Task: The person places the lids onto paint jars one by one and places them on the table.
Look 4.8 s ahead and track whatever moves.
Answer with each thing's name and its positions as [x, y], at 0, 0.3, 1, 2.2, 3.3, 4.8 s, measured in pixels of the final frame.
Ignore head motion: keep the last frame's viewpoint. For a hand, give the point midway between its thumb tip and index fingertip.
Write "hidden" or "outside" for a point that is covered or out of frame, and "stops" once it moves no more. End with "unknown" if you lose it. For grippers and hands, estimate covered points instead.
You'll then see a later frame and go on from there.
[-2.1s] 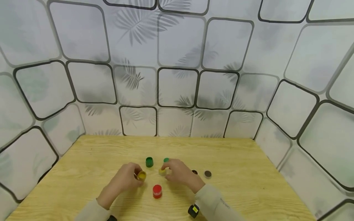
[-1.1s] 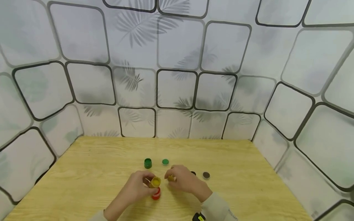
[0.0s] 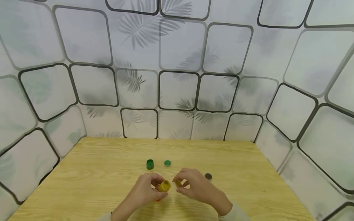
yellow jar lid: [179, 183] [176, 185] [174, 189] [172, 189] stops

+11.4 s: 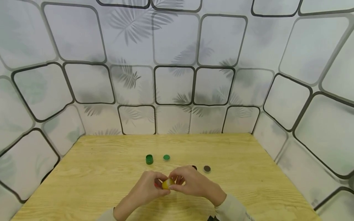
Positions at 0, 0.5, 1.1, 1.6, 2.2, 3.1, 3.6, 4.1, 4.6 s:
yellow paint jar: [166, 185] [166, 183] [166, 184] [165, 184] [165, 184] [165, 183] [152, 173] [144, 176] [142, 178]
yellow jar lid: [170, 182] [170, 182] [170, 182] [169, 181] [169, 182] [169, 182] [155, 170] [145, 173] [143, 175]
left hand: [171, 187] [170, 186] [170, 186] [169, 185] [169, 186] [170, 185] [157, 173] [147, 177] [144, 180]
right hand: [168, 183] [169, 183] [169, 183] [168, 182] [167, 184] [167, 184] [171, 173] stops

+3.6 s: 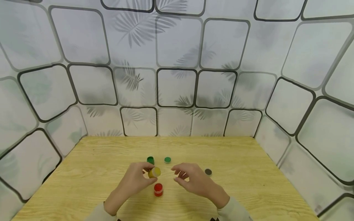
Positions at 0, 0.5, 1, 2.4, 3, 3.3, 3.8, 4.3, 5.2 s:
yellow paint jar: [153, 174] [144, 177] [143, 180] [140, 183] stops
yellow jar lid: [156, 171] [146, 174] [143, 177] [140, 179] stops
left hand: [158, 175] [148, 179] [145, 182] [144, 163] [150, 162] [150, 162] [150, 159] [154, 157] [159, 168]
right hand: [172, 175] [173, 175] [173, 175] [175, 173] [175, 171] [176, 171] [176, 170] [175, 165] [165, 161]

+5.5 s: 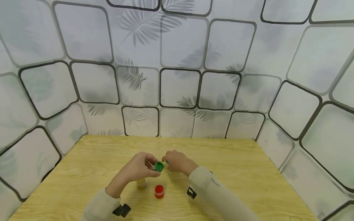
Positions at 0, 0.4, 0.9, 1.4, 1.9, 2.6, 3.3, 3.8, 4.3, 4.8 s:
green paint jar: [158, 167] [158, 168] [161, 170] [162, 170] [165, 174] [167, 178] stops
green jar lid: [167, 161] [169, 163] [171, 166] [176, 167] [177, 172] [174, 175] stops
left hand: [160, 170] [160, 171] [163, 173] [164, 173] [167, 176] [170, 182] stops
right hand: [166, 165] [167, 168] [169, 168] [171, 169] [172, 174] [171, 177] stops

